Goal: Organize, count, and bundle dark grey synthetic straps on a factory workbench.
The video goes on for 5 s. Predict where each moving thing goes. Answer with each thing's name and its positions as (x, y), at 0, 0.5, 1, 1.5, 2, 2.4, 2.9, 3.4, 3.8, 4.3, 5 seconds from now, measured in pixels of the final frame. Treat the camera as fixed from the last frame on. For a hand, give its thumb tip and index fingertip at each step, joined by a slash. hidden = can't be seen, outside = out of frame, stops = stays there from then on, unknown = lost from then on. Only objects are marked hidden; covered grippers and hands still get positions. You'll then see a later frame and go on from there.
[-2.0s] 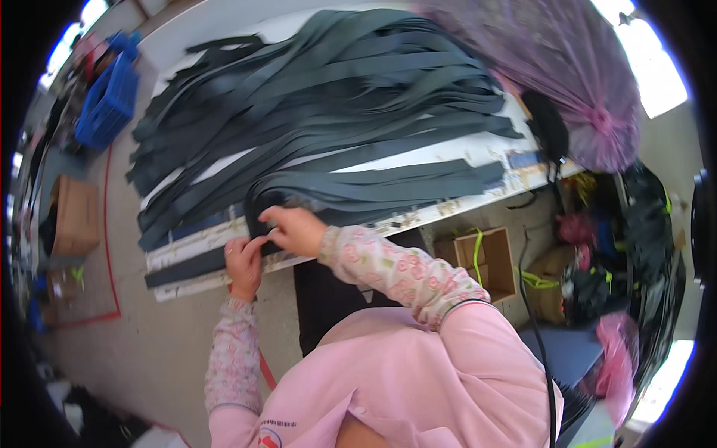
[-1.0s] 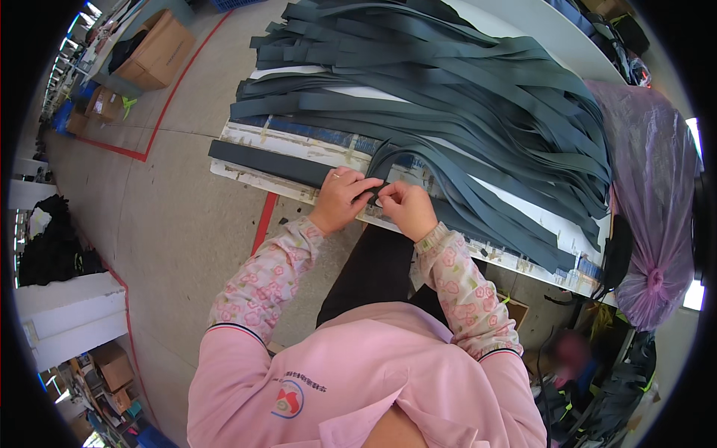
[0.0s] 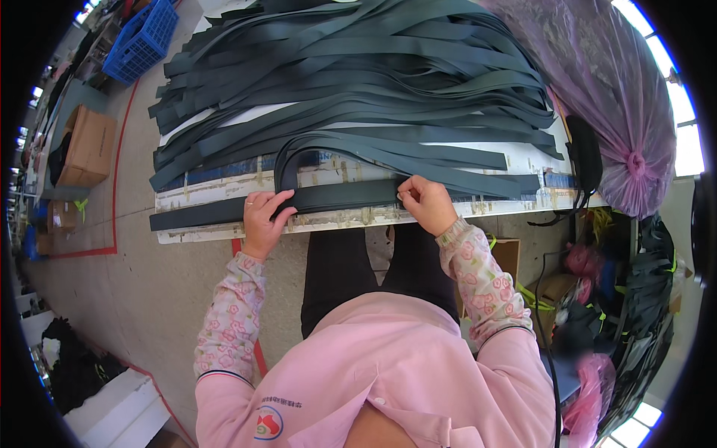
stack of dark grey straps: (342, 195) (347, 193) (362, 173) (343, 164) (327, 164) (329, 166) (343, 196) (342, 197) (341, 190) (347, 167) (329, 164)
small white chalk piece: (400, 196) (401, 199) (357, 198) (310, 197) (302, 207) (329, 206) (405, 198) (400, 200) (351, 217) (307, 196) (304, 206)
left hand: (294, 211)/(292, 193) (294, 209)/(290, 192) (280, 203)/(287, 191) (294, 205)/(299, 190) (295, 208)/(299, 190) (296, 208)/(302, 191) (296, 212)/(296, 193) (297, 215)/(295, 193) (289, 209)/(292, 194) (289, 207)/(295, 189) (295, 207)/(299, 186)
right hand: (403, 194)/(405, 192) (405, 196)/(405, 194) (322, 231)/(312, 207) (312, 197)/(313, 194) (304, 205)/(306, 203) (334, 202)/(333, 201) (408, 197)/(409, 194) (405, 197)/(405, 194) (356, 220)/(350, 211) (307, 198)/(308, 188) (306, 204)/(307, 201)

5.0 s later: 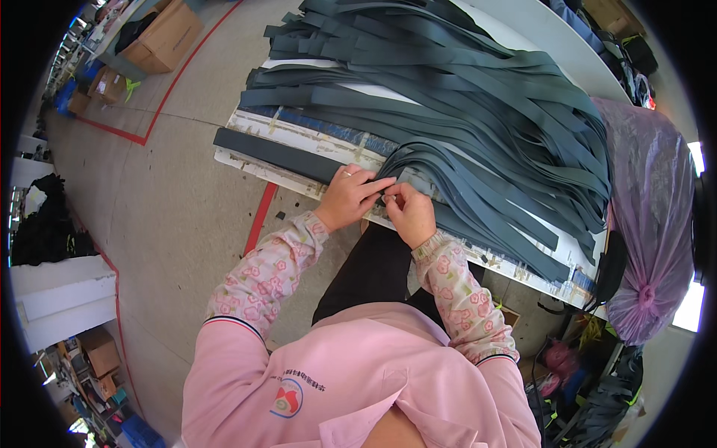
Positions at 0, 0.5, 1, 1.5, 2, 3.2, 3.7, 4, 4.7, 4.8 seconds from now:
stack of dark grey straps: (428, 176) (416, 202) (425, 208) (425, 207) (445, 196) (427, 175) (426, 206) (423, 205) (433, 196) (440, 196)
small white chalk piece: (385, 199) (457, 225) (468, 235) (474, 236) hidden (403, 208) (469, 236) (467, 236) (400, 238) (385, 228)
left hand: (376, 196)/(394, 180) (377, 197)/(395, 183) (376, 204)/(388, 181) (377, 200)/(388, 181) (363, 189)/(379, 180) (378, 197)/(396, 183) (375, 198)/(390, 184) (375, 203)/(388, 183) (365, 192)/(380, 182) (362, 190)/(379, 181)
right hand: (388, 199)/(390, 197) (460, 222)/(459, 220) (472, 236)/(473, 234) (474, 236)/(473, 234) (383, 201)/(387, 169) (407, 208)/(409, 206) (474, 236)/(475, 235) (471, 236)/(472, 234) (409, 234)/(407, 219) (391, 225)/(389, 200)

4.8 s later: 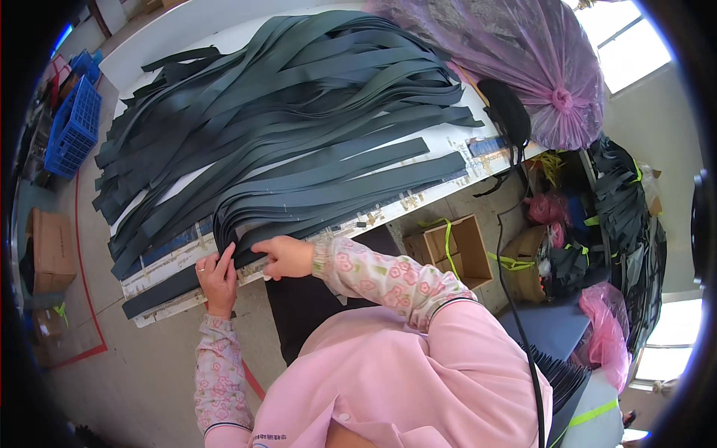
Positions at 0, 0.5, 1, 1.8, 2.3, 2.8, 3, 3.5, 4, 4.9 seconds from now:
stack of dark grey straps: (286, 213) (262, 208) (256, 212) (275, 226) (274, 223) (284, 217) (288, 212) (266, 207) (255, 214) (271, 222)
small white chalk piece: (268, 276) (254, 252) (249, 257) (342, 216) (332, 220) (294, 255) (283, 253) (256, 249) (251, 260) (337, 220)
left hand: (231, 263)/(233, 247) (241, 257)/(242, 239) (240, 260)/(240, 240) (244, 263)/(239, 244) (246, 264)/(238, 245) (237, 263)/(235, 247) (232, 263)/(235, 247) (242, 258)/(244, 241) (242, 260)/(243, 242) (238, 262)/(240, 245)
right hand: (267, 270)/(253, 252) (254, 250)/(255, 246) (250, 255)/(251, 252) (343, 214)/(344, 211) (335, 218)/(336, 215) (298, 255)/(291, 248) (262, 270)/(248, 248) (257, 251)/(257, 245) (252, 259)/(252, 256) (340, 217)/(341, 214)

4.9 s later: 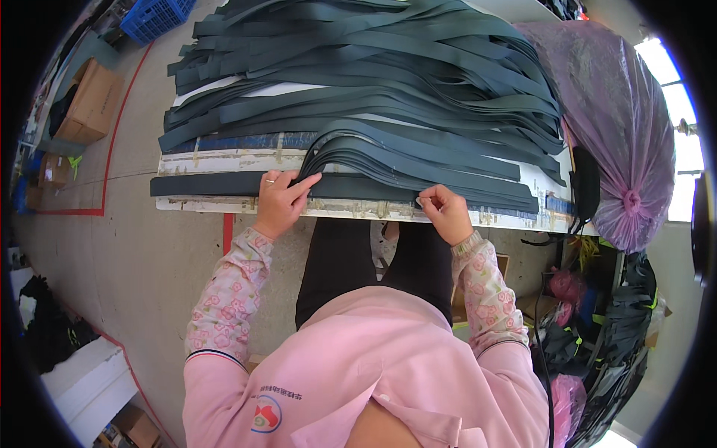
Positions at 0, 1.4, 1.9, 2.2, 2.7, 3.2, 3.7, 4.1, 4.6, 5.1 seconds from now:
stack of dark grey straps: (361, 170) (369, 171) (373, 163) (357, 155) (351, 154) (353, 168) (365, 173) (365, 172) (365, 173) (380, 173)
small white chalk piece: (419, 200) (364, 220) (340, 201) (328, 191) (320, 191) (401, 193) (419, 197) (419, 202) (411, 209) (408, 180)
left hand: (306, 192)/(320, 177) (302, 199)/(305, 179) (293, 192)/(306, 178) (311, 190)/(324, 173) (310, 192)/(323, 172) (311, 191)/(324, 174) (311, 194)/(318, 174) (311, 195)/(318, 175) (312, 194)/(319, 174) (306, 195)/(313, 177)
right hand: (424, 200)/(425, 197) (367, 222)/(364, 214) (320, 188)/(316, 163) (331, 191)/(332, 186) (322, 191)/(324, 189) (401, 193)/(400, 182) (422, 197)/(423, 191) (423, 203)/(422, 193) (417, 209)/(409, 198) (410, 183)/(409, 165)

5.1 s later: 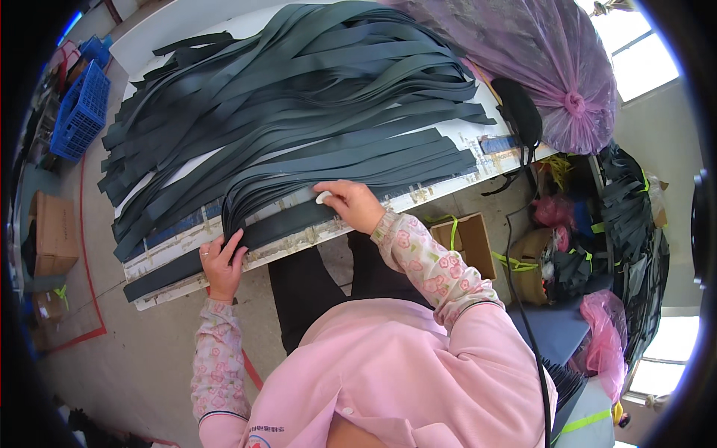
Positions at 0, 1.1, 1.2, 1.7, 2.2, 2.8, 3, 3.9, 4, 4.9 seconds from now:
stack of dark grey straps: (297, 202) (282, 212) (282, 213) (282, 212) (300, 200) (270, 202) (269, 203) (284, 209) stops
small white chalk piece: (323, 197) (341, 205) (341, 206) (339, 209) (260, 247) (257, 240) (256, 239) (349, 200) (348, 204) (330, 220)
right hand: (326, 199)/(317, 183) (346, 207)/(345, 202) (346, 207)/(344, 202) (343, 209)/(339, 204) (260, 251)/(246, 225) (260, 242)/(259, 236) (258, 242)/(259, 236) (349, 200)/(347, 195) (351, 203)/(350, 198) (331, 220)/(327, 215)

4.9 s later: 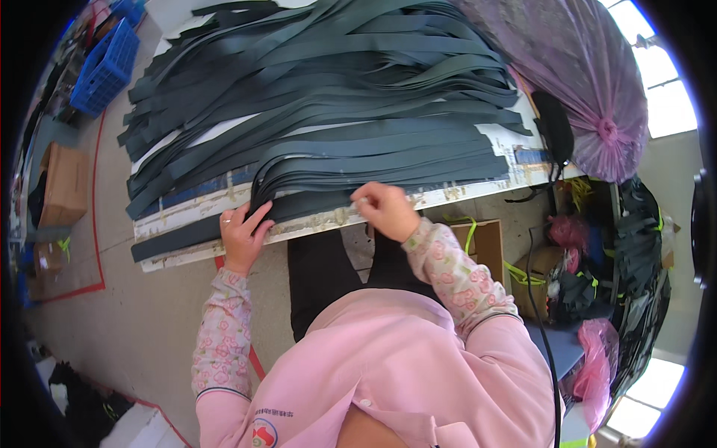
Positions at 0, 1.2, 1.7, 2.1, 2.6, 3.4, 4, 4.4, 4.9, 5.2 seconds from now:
stack of dark grey straps: (316, 188) (296, 178) (298, 180) (299, 186) (312, 190) (310, 190) (329, 178) (304, 176) (298, 179) (298, 181)
small white chalk piece: (358, 205) (279, 216) (278, 216) (328, 202) (373, 194) (377, 192) (283, 224) (283, 214) (278, 217) (296, 215)
right hand: (359, 205)/(356, 200) (281, 218)/(282, 214) (280, 216)/(281, 213) (329, 204)/(326, 194) (377, 194)/(376, 189) (381, 193)/(378, 187) (283, 228)/(274, 215) (286, 216)/(284, 210) (280, 218)/(281, 215) (300, 215)/(299, 208)

